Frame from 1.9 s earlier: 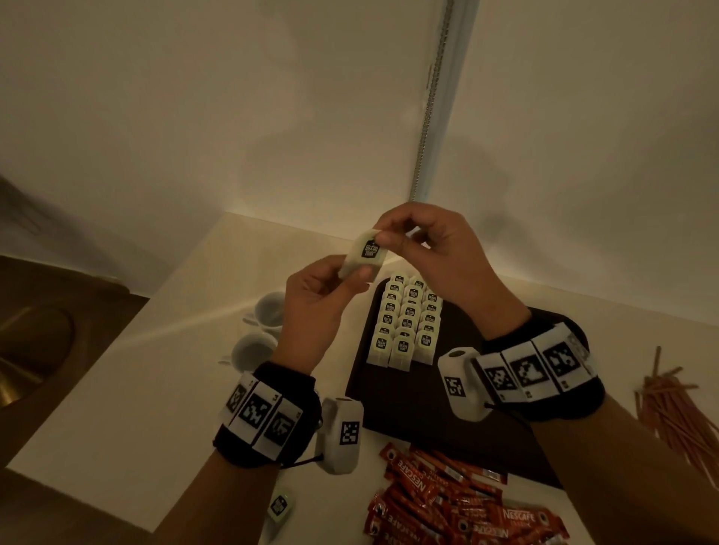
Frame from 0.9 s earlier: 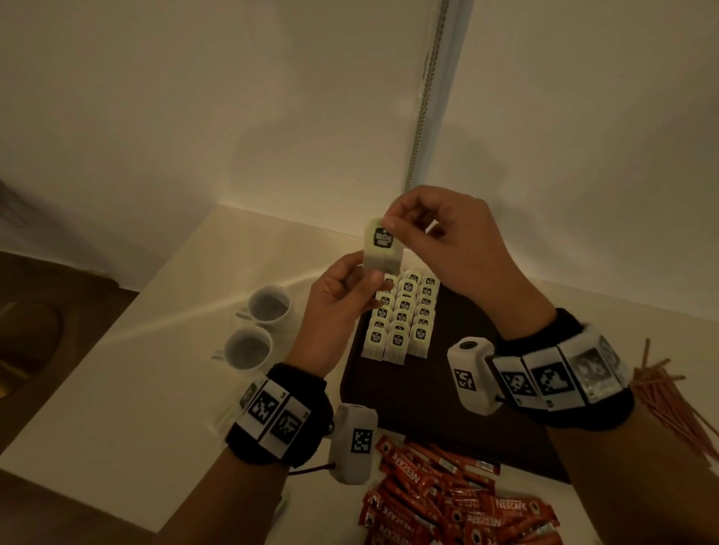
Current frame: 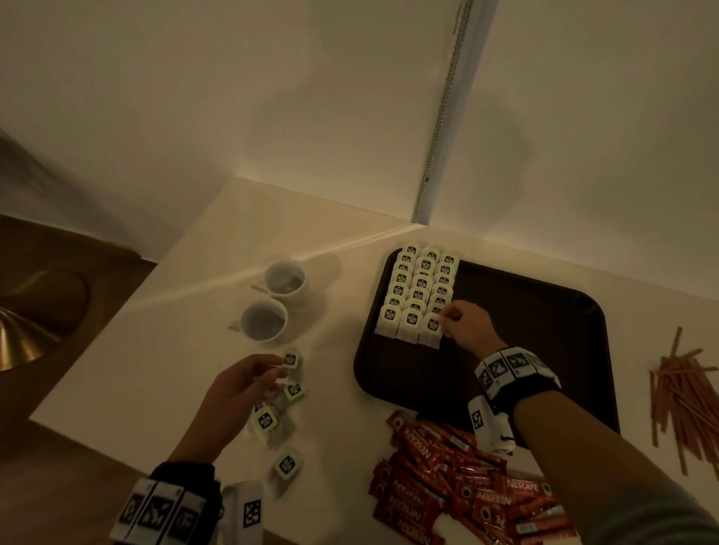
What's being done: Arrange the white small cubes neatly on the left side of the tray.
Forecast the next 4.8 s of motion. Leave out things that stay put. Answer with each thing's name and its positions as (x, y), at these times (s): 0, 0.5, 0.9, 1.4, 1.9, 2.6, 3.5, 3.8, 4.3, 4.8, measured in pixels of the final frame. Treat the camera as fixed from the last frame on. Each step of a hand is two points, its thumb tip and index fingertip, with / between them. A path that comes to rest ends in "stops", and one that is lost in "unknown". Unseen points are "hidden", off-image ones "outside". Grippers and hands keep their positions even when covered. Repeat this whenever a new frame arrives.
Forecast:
white tea bag with dark label: hidden hidden hidden hidden hidden (273, 411) (346, 250) (364, 257) (364, 240) (373, 242)
white tea bag with dark label: (291, 361) (286, 375) (291, 366) (298, 354) (284, 326) (261, 347) (329, 286) (339, 283) (337, 273) (351, 276)
left hand: (274, 373)/(285, 367) (294, 391)/(295, 359) (291, 387)/(297, 375) (305, 353)/(305, 336) (282, 329)/(290, 322) (272, 321)/(274, 325) (341, 253)/(365, 249) (348, 250)/(373, 246) (377, 266)/(373, 241) (374, 251)/(385, 249)
right hand: (439, 319)/(442, 318) (395, 369)/(391, 363) (390, 401)/(385, 400) (350, 380)/(347, 371) (301, 343)/(315, 325) (275, 410)/(274, 402) (335, 225)/(367, 230) (347, 221)/(393, 242) (358, 216)/(366, 209) (364, 217)/(377, 218)

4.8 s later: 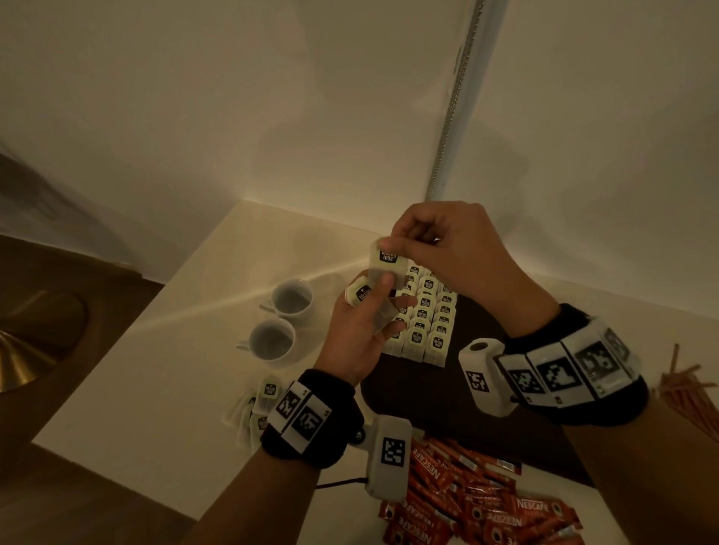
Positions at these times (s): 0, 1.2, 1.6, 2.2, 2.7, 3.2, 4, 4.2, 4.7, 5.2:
white tea bag with dark label: (388, 263) (392, 350) stops
white tea bag with dark label: (364, 296) (332, 308) (358, 294) (369, 254) (374, 251) (387, 246) (415, 274) (425, 339) (401, 305) (405, 279)
white tea bag with dark label: hidden hidden hidden (348, 285) (364, 295) (350, 279) (347, 303) (324, 308) (367, 312) (369, 299)
left hand: (386, 272)/(396, 270) (300, 276)/(356, 288) (332, 255)/(379, 264) (348, 257)/(373, 252) (357, 256)/(382, 253) (380, 264)/(377, 252) (335, 265)/(367, 268) (310, 271)/(342, 274) (402, 310)/(403, 302) (404, 290)/(408, 287)
right hand: (378, 239)/(390, 241) (386, 294)/(388, 294) (367, 262)/(369, 259) (376, 237)/(382, 237) (367, 225)/(355, 205) (388, 227)/(380, 224) (417, 257)/(416, 256) (428, 325)/(423, 325) (408, 295)/(402, 299) (402, 271)/(403, 269)

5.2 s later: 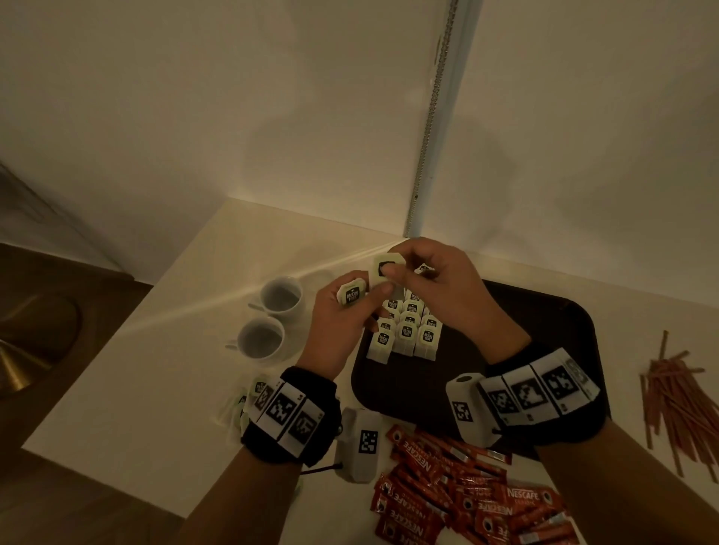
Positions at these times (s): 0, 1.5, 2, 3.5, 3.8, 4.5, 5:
white tea bag with dark label: (386, 273) (401, 350) stops
white tea bag with dark label: (352, 294) (317, 315) (346, 304) (374, 258) (383, 254) (423, 326) (426, 358)
left hand: (387, 284)/(391, 281) (297, 280)/(339, 285) (314, 262)/(365, 262) (393, 279)/(387, 252) (373, 260)/(393, 263) (323, 330)/(333, 322) (237, 418)/(252, 412)
right hand: (384, 265)/(385, 264) (410, 337)/(411, 335) (341, 286)/(340, 280) (366, 229)/(366, 227) (375, 224)/(375, 223) (432, 312)/(424, 308) (434, 346)/(435, 346)

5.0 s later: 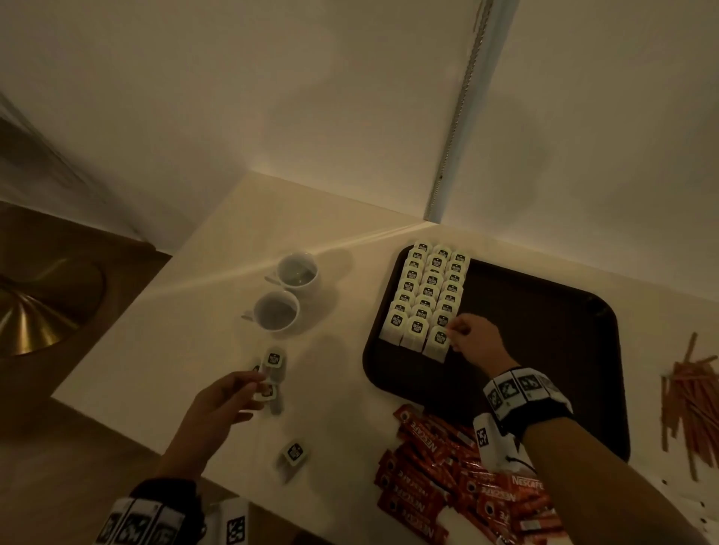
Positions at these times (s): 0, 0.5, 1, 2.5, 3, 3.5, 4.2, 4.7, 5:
white tea bag with dark label: (274, 362) (274, 362) (274, 362) (371, 339) (389, 316) (408, 237) (417, 222) (415, 228) (420, 216)
white tea bag with dark label: (267, 393) (267, 393) (263, 392) hidden (370, 302) (380, 269) (394, 269) (389, 264) (375, 245)
left hand: (250, 386)/(265, 381) (257, 392)/(241, 368) (275, 393)/(247, 380) (379, 321)/(393, 314) (365, 267)/(407, 279) (397, 245)/(408, 243) (398, 236)/(418, 233) (413, 243)/(419, 241) (425, 254)/(402, 208)
right hand: (448, 332)/(448, 331) (426, 344)/(427, 340) (426, 401)/(420, 400) (371, 334)/(372, 305) (388, 304)/(389, 289) (392, 219)/(399, 214) (411, 182)/(424, 211) (409, 188)/(430, 217) (432, 198)/(427, 192)

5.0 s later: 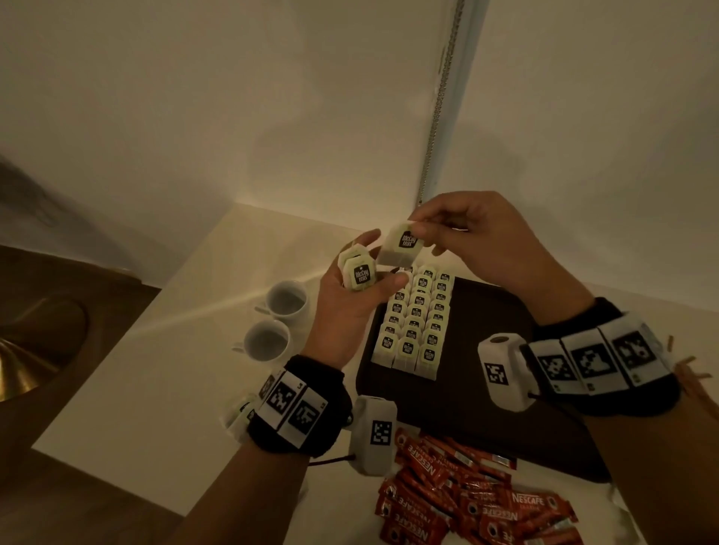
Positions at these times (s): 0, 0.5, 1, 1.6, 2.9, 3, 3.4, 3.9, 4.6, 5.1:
white tea bag with dark label: (401, 244) (403, 239) (394, 260) (389, 376) (380, 363) stops
white tea bag with dark label: (361, 273) (372, 273) (365, 291) (309, 323) (358, 273) (353, 272) (357, 270) (364, 255) (375, 276) (409, 323)
white tea bag with dark label: (349, 258) (358, 267) (353, 287) hidden (324, 298) (326, 297) (329, 292) (334, 291) (348, 303) (325, 323)
left hand: (409, 279)/(384, 237) (409, 262)/(406, 254) (395, 275)/(398, 276) (279, 289)/(326, 303) (341, 282)/(358, 274) (345, 279)/(361, 270) (343, 270)/(360, 252) (366, 280)/(369, 262) (378, 289)/(383, 276) (313, 290)/(342, 285)
right hand: (411, 226)/(405, 222) (412, 219)/(410, 216) (399, 242)/(398, 241) (397, 361)/(392, 357) (350, 258)/(352, 253) (338, 254)/(353, 253) (348, 233)/(369, 263) (362, 232)/(362, 234) (367, 250)/(379, 265) (412, 312)/(405, 308)

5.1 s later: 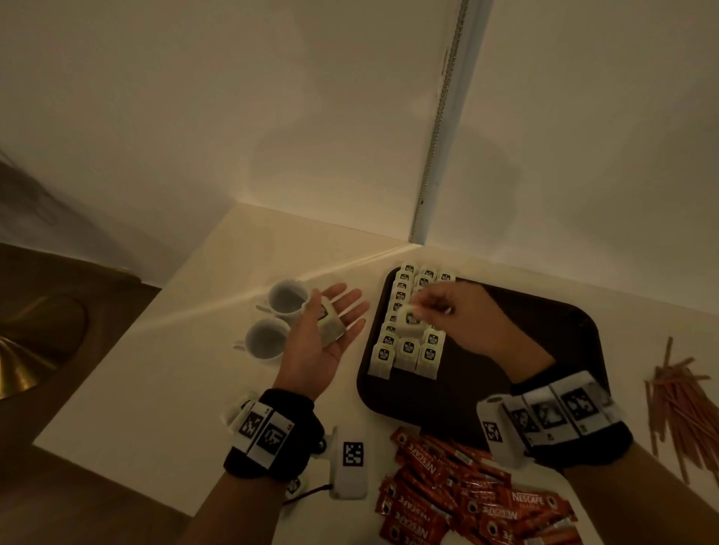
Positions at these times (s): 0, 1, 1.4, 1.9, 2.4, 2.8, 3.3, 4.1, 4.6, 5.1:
white tea bag with dark label: (411, 321) (404, 365) stops
white tea bag with dark label: (327, 321) (321, 324) (359, 289) (369, 250) (383, 252) (427, 331) (428, 372) stops
white tea bag with dark label: (237, 418) (237, 418) (237, 418) (237, 418) (237, 418) (237, 418) (237, 418) (241, 427) (235, 423) (335, 348)
white tea bag with dark label: (293, 489) (293, 489) (293, 489) (293, 489) (293, 489) (293, 489) (293, 489) (285, 493) (307, 447) (370, 319)
left hand: (316, 288)/(344, 283) (295, 287)/(342, 290) (346, 256)/(378, 261) (384, 262)/(387, 247) (374, 270)/(393, 269) (311, 320)/(321, 313) (237, 387)/(249, 382) (257, 419)/(244, 405) (270, 389)/(270, 382) (365, 314)/(374, 307)
right hand: (414, 310)/(407, 307) (406, 340)/(411, 337) (358, 274)/(357, 270) (370, 233)/(370, 225) (380, 226)/(375, 224) (433, 322)/(425, 317) (436, 363)/(438, 359) (294, 482)/(286, 452) (304, 448)/(314, 437) (374, 300)/(378, 292)

